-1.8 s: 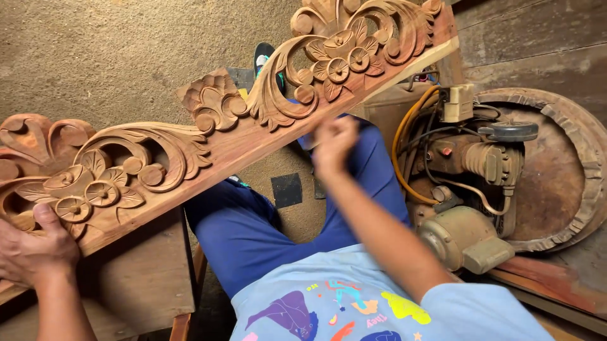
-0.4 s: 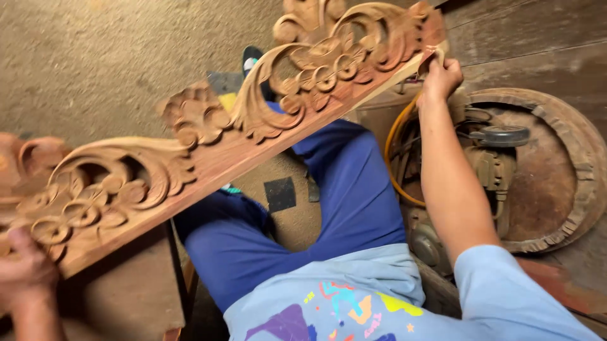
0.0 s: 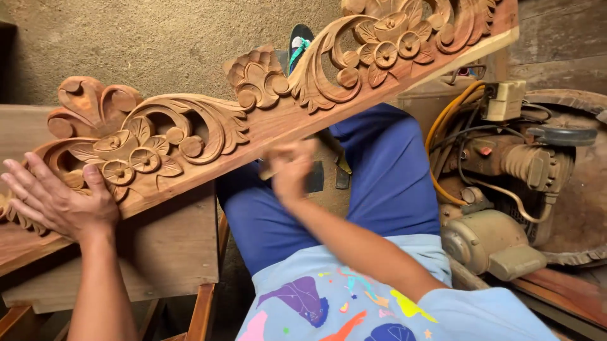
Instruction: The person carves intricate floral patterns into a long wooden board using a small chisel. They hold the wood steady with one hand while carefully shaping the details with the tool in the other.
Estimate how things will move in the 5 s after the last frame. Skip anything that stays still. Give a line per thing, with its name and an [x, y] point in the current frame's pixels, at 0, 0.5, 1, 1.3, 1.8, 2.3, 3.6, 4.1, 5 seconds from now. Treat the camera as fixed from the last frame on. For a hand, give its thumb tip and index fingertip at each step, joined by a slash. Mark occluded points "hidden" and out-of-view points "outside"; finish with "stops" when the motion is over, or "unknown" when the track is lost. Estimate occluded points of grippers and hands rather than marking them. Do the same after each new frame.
long carved wooden board: [128, 153] [130, 156] [135, 148] [132, 154] [120, 162] [107, 172] [61, 194] [85, 178] [43, 195]
small folded piece of sandpaper: [267, 169] [453, 71] [460, 65] [300, 142] [339, 128] [331, 141] hidden hidden hidden
left hand: [89, 165]/[24, 155] [81, 167]/[86, 186] [95, 160]/[74, 175] [97, 165]/[44, 160] [29, 195]/outside outside outside/[13, 219] [0, 222]/[1, 233] outside
right hand: [271, 150]/[276, 153] [463, 64]/[457, 80] [458, 68]/[465, 69] [302, 135]/[307, 145] [328, 123]/[340, 118] [314, 143]/[323, 135] [5, 247]/outside [121, 222]/[114, 210] [110, 223]/[104, 208]

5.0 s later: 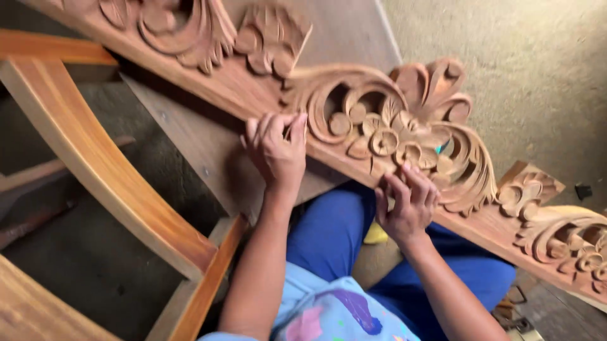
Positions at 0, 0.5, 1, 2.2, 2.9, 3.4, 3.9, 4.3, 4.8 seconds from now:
long carved wooden board: [403, 137] [403, 141] [409, 143] [410, 141] [391, 134] [391, 139] [399, 138] [395, 137] [394, 145]
small folded piece of sandpaper: hidden hidden hidden [341, 162] [280, 108] [280, 125] [301, 134] [298, 111] [298, 129]
left hand: [305, 115]/[297, 123] [313, 97]/[303, 102] [323, 88]/[313, 94] [242, 28]/outside [232, 26]/outside [233, 28]/outside [235, 24]/outside [234, 25]/outside [235, 35]/[195, 5]
right hand: [378, 189]/[388, 175] [376, 196]/[388, 177] [376, 195]/[392, 178] [336, 165]/[335, 158] [298, 129]/[293, 99] [301, 144]/[292, 115] [318, 150]/[308, 131] [321, 129]/[307, 102] [318, 145]/[309, 122]

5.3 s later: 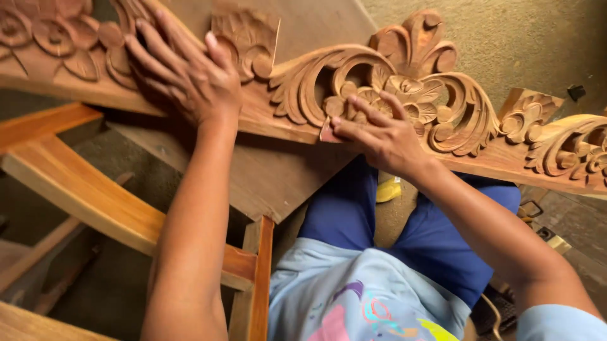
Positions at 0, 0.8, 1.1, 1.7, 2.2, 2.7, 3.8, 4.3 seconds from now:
long carved wooden board: [398, 102] [407, 104] [405, 104] [387, 57] [341, 65] [317, 54] [286, 25] [273, 29]
small folded piece of sandpaper: [330, 132] [352, 130] [381, 115] [344, 112] outside outside [272, 45] [237, 43]
left hand: [205, 33]/[155, 13] [209, 35]/[160, 14] [207, 32]/[157, 11] [203, 10]/outside [170, 25]/[143, 30] [144, 31]/[125, 27] [136, 18]/[119, 16] [134, 20]/[117, 15]
right hand: [356, 132]/[336, 123] [380, 123]/[356, 126] [415, 114]/[390, 110] [365, 102]/[356, 98] outside outside [275, 40]/[272, 46] [243, 45]/[237, 44]

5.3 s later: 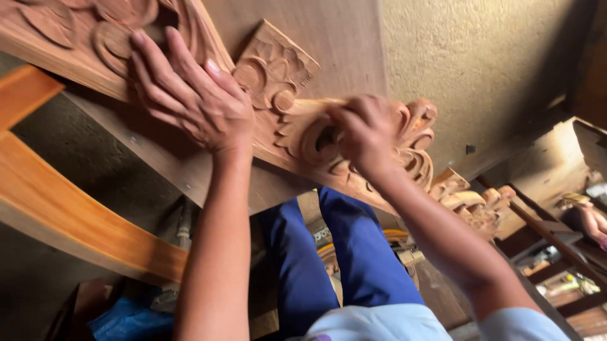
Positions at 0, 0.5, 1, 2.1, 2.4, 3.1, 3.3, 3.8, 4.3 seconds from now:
long carved wooden board: [370, 159] [402, 157] [408, 157] [404, 155] [400, 159] [399, 157] [394, 158] [397, 158] [401, 156]
small folded piece of sandpaper: [332, 116] [406, 133] [409, 112] [419, 130] [428, 125] [434, 106] [411, 135] [422, 123] [414, 132]
left hand: [206, 67]/[171, 32] [224, 72]/[183, 35] [235, 68]/[196, 35] [234, 73]/[199, 41] [234, 76]/[199, 45] [233, 77]/[210, 66] [223, 77]/[200, 68] [226, 78]/[205, 62] [234, 73]/[202, 47]
right hand: [335, 113]/[330, 109] [403, 135]/[410, 128] [409, 110]/[422, 114] [417, 127]/[424, 133] [422, 115]/[427, 126] [430, 103]/[439, 106] [409, 131]/[413, 133] [418, 130]/[425, 121] [411, 128]/[414, 125]

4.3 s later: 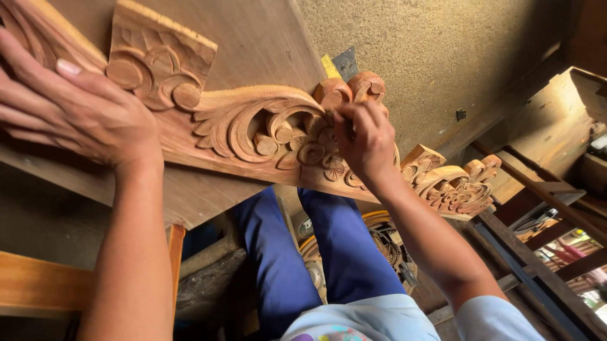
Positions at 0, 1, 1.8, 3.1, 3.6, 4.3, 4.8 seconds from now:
long carved wooden board: [325, 150] [328, 147] [320, 152] [338, 150] stops
small folded piece of sandpaper: [341, 118] [329, 113] [337, 134] [376, 105] [386, 115] [387, 133] [387, 142]
left hand: [58, 71]/outside [54, 73]/[7, 47] [53, 73]/outside [71, 76]/[49, 70] [72, 76]/[65, 82] [77, 76]/[81, 93] [77, 78]/[78, 93]
right hand: [338, 113]/[341, 110] [330, 119]/[333, 111] [339, 132]/[335, 130] [370, 110]/[375, 100] [380, 121]/[386, 115] [388, 138]/[389, 132] [386, 147]/[389, 142]

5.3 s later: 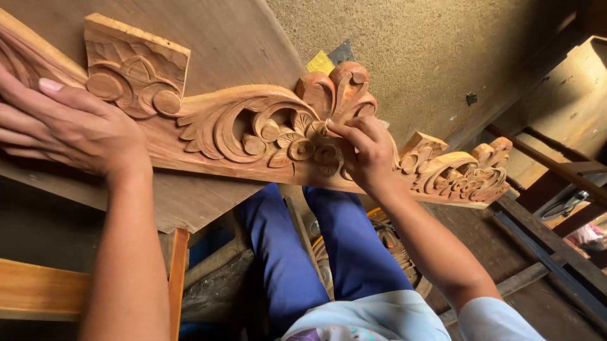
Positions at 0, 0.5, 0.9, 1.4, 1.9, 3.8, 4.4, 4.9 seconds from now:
long carved wooden board: [318, 142] [309, 140] [302, 148] [295, 154] [282, 153] [274, 162] [278, 151] [287, 157]
small folded piece of sandpaper: [328, 127] [351, 131] [306, 133] [308, 135] [261, 142] [227, 139] [269, 102] [284, 117]
left hand: [38, 91]/outside [30, 87]/outside [31, 95]/outside [33, 99]/[26, 103] [15, 96]/outside [71, 103]/[67, 106] [67, 97]/[39, 95] [72, 94]/[37, 100]
right hand: [332, 133]/[330, 125] [350, 137]/[353, 133] [311, 138]/[308, 129] [314, 136]/[314, 126] [263, 137]/[268, 140] [228, 129]/[235, 133] [269, 106]/[275, 109] [273, 110]/[282, 113]

